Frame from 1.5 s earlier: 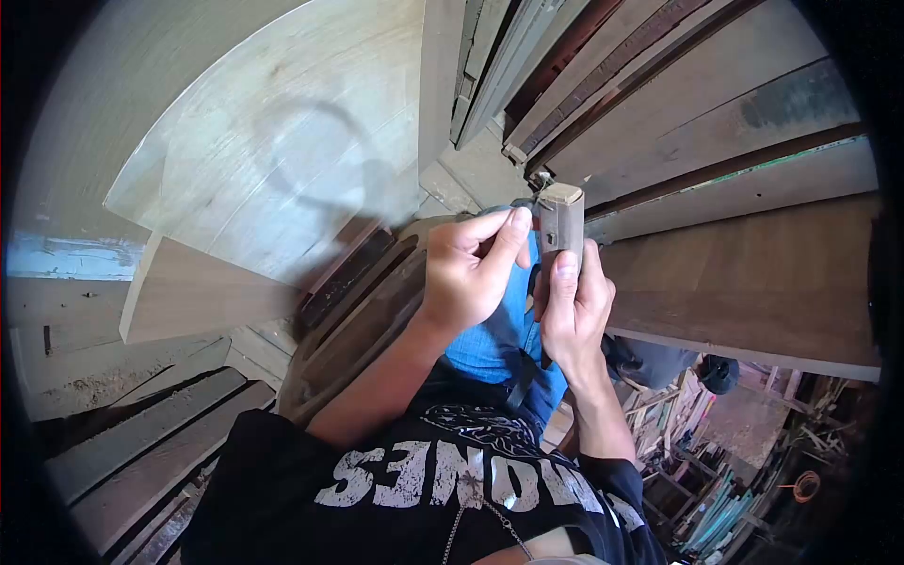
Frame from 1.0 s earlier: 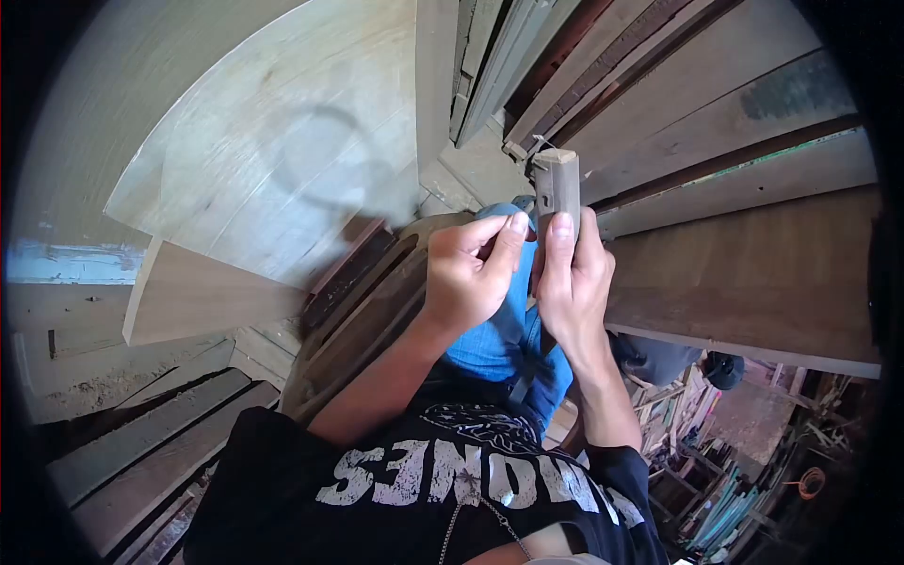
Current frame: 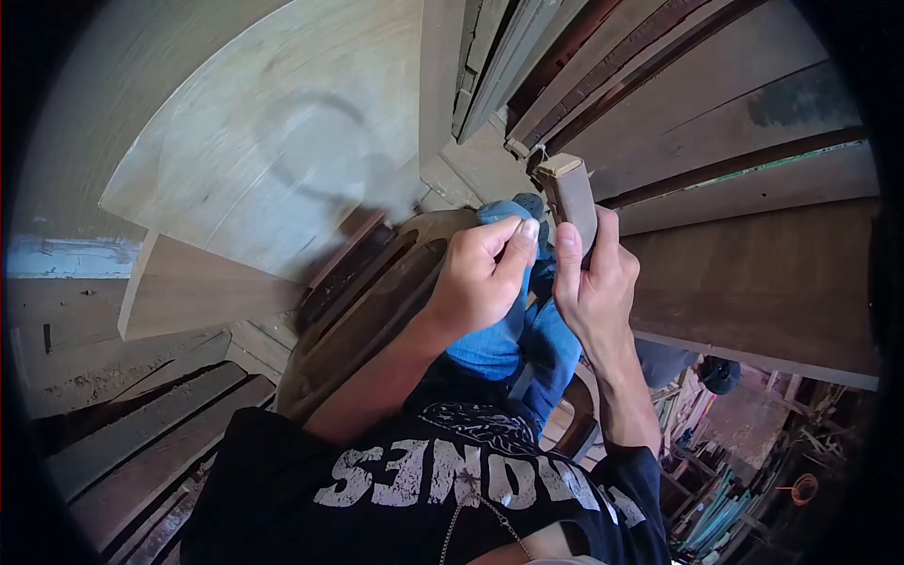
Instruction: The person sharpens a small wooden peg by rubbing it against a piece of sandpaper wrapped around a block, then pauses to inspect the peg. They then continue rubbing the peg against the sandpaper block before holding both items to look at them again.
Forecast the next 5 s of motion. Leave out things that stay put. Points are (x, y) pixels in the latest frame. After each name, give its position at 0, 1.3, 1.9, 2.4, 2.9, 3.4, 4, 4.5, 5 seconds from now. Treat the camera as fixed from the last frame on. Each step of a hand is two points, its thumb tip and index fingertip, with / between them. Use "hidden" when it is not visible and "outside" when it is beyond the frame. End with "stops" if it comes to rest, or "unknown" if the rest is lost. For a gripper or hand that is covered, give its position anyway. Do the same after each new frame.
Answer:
sandpaper-wrapped wooden block: (572, 209) (560, 212) (555, 218) (551, 214) (553, 216) (549, 217) (550, 211) (553, 209) (556, 204)
small pointed wooden peg: (537, 220) (526, 212) stops
left hand: (530, 224)/(523, 262) (516, 220)/(512, 245) stops
right hand: (554, 224)/(577, 223) (537, 237)/(566, 223) (535, 239)/(564, 224) (535, 233)/(563, 218) (536, 234)/(567, 221) (529, 235)/(559, 220) (528, 235)/(558, 222) (534, 227)/(565, 215) (536, 227)/(564, 217)

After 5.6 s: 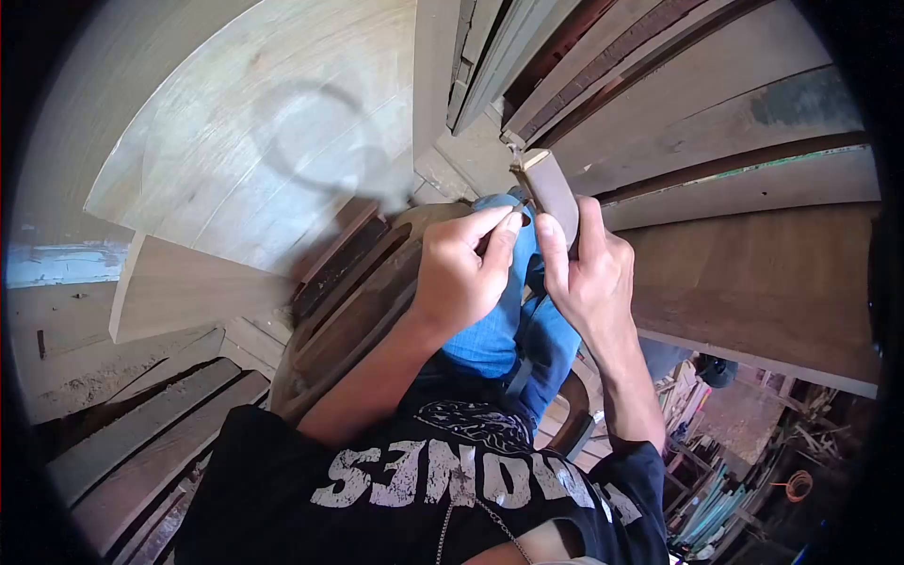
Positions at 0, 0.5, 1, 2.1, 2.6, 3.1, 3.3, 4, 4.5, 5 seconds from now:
sandpaper-wrapped wooden block: (552, 202) (541, 211) (547, 199) (556, 197) (572, 207) (581, 199) (574, 201) (546, 213) (555, 213) (537, 211)
small pointed wooden peg: (516, 209) (508, 212) (506, 208) (510, 212) (510, 208) (507, 201) (506, 202) (500, 202) (507, 206) (497, 205)
left hand: (511, 217)/(509, 239) (507, 219)/(511, 230) (504, 217)/(505, 204) (506, 220)/(505, 199) (508, 217)/(505, 194) (506, 211)/(501, 189) (508, 211)/(504, 189) (503, 212)/(500, 195) (499, 213)/(497, 196) (500, 216)/(495, 203)
right hand: (530, 226)/(562, 218) (526, 225)/(559, 214) (524, 223)/(558, 215) (543, 210)/(559, 212) (558, 223)/(565, 218) (565, 216)/(572, 209) (559, 220)/(568, 214) (527, 232)/(557, 206) (529, 235)/(560, 214) (521, 227)/(556, 207)

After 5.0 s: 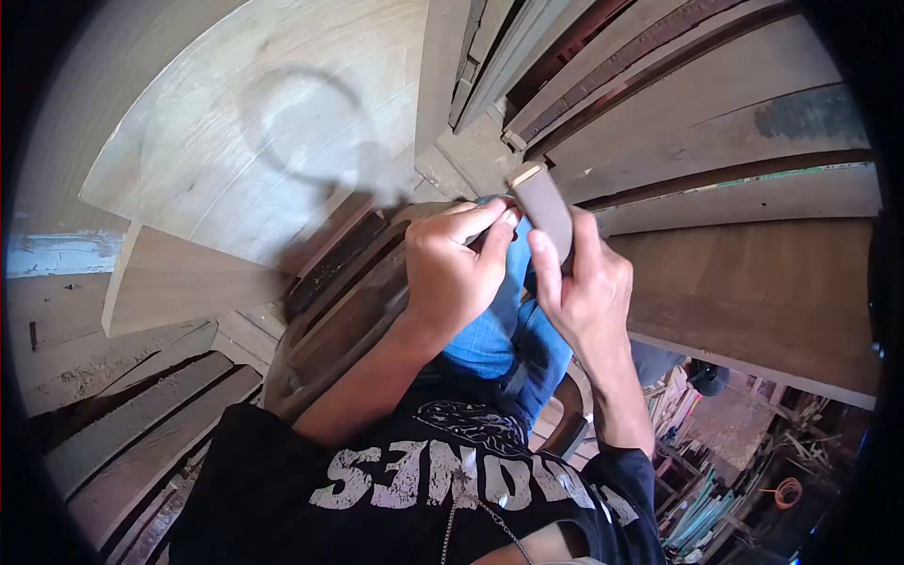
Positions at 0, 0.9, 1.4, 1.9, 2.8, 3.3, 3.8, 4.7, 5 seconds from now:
sandpaper-wrapped wooden block: (547, 215) (541, 213) (558, 198) (559, 208) (553, 202) (589, 190) (556, 194) (568, 199) (551, 203)
right hand: (531, 231)/(566, 212) (521, 236)/(557, 216) (544, 215)/(574, 209) (543, 226)/(565, 209) (528, 227)/(560, 208) (569, 205)/(585, 201) (531, 221)/(563, 201) (544, 220)/(572, 197) (526, 230)/(565, 204)

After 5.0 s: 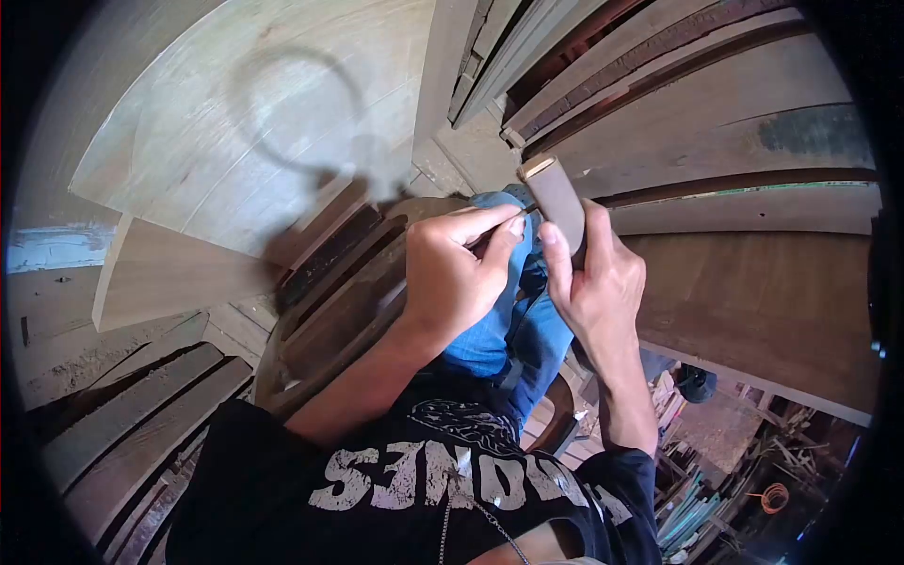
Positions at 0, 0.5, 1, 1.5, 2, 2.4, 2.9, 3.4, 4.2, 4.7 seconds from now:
sandpaper-wrapped wooden block: (557, 208) (551, 209) (551, 209) (550, 207) (549, 208) (544, 211) (555, 206) (536, 221) (553, 213) (540, 224)
small pointed wooden peg: (521, 212) (518, 213) (518, 214) (518, 212) (518, 213) (512, 211) (516, 215) (499, 221) (516, 219) (499, 223)
right hand: (530, 234)/(571, 209) (533, 228)/(567, 209) (529, 232)/(562, 219) (531, 226)/(566, 212) (526, 234)/(563, 220) (527, 231)/(564, 223) (532, 230)/(567, 220) (526, 234)/(561, 223) stops

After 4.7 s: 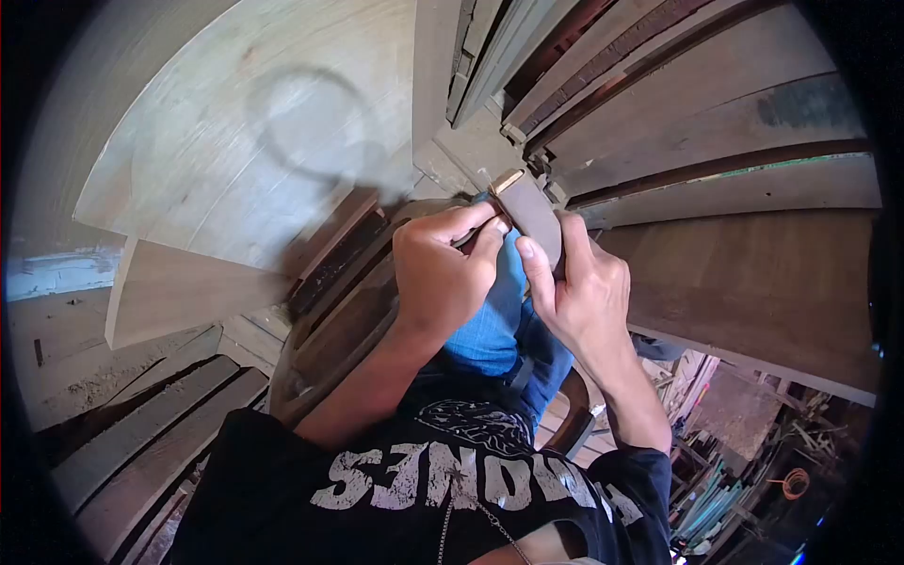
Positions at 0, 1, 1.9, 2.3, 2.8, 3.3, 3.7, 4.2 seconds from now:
sandpaper-wrapped wooden block: (533, 219) (552, 201) (538, 207) (544, 203) (534, 217) (550, 200) (544, 208) (533, 225)

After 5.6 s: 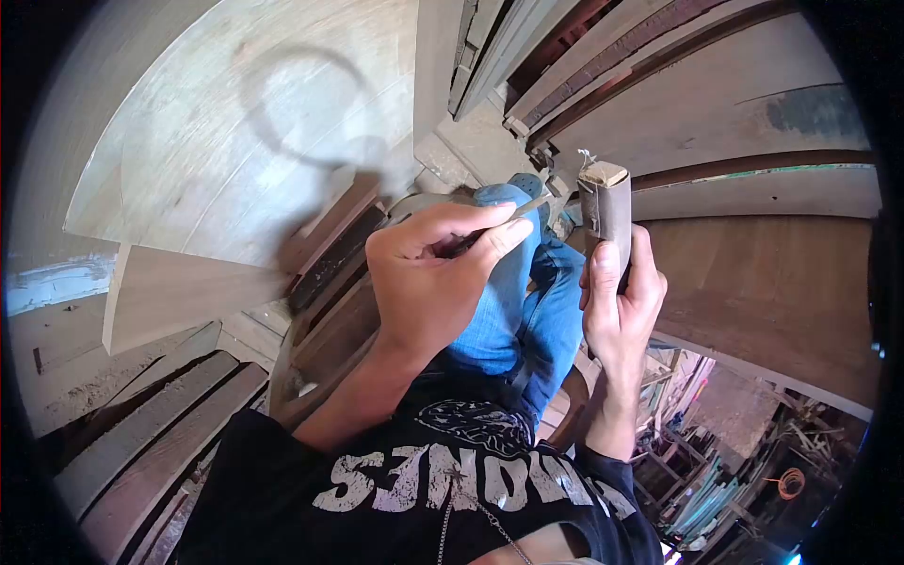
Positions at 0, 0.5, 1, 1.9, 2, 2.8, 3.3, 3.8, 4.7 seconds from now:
sandpaper-wrapped wooden block: (607, 225) (597, 234) (593, 235) (581, 238) (579, 238) (601, 236) (625, 193) (572, 223) (683, 255)
small pointed wooden peg: (518, 213) (519, 212) (522, 212) (525, 209) (525, 207) (519, 205) (524, 221) (527, 210) (548, 258)
left hand: (514, 228)/(507, 200) (509, 229)/(505, 203) (510, 231)/(507, 200) (509, 223)/(516, 206) (507, 221)/(515, 207) (505, 210)/(519, 211) (507, 218)/(525, 224) (508, 220)/(521, 221) (525, 271)/(531, 247)
right hand: (592, 241)/(597, 234) (595, 248)/(591, 247) (589, 251)/(588, 245) (563, 259)/(576, 242) (561, 259)/(575, 243) (567, 254)/(583, 231) (554, 205)/(574, 170) (534, 250)/(561, 178) (672, 263)/(746, 214)

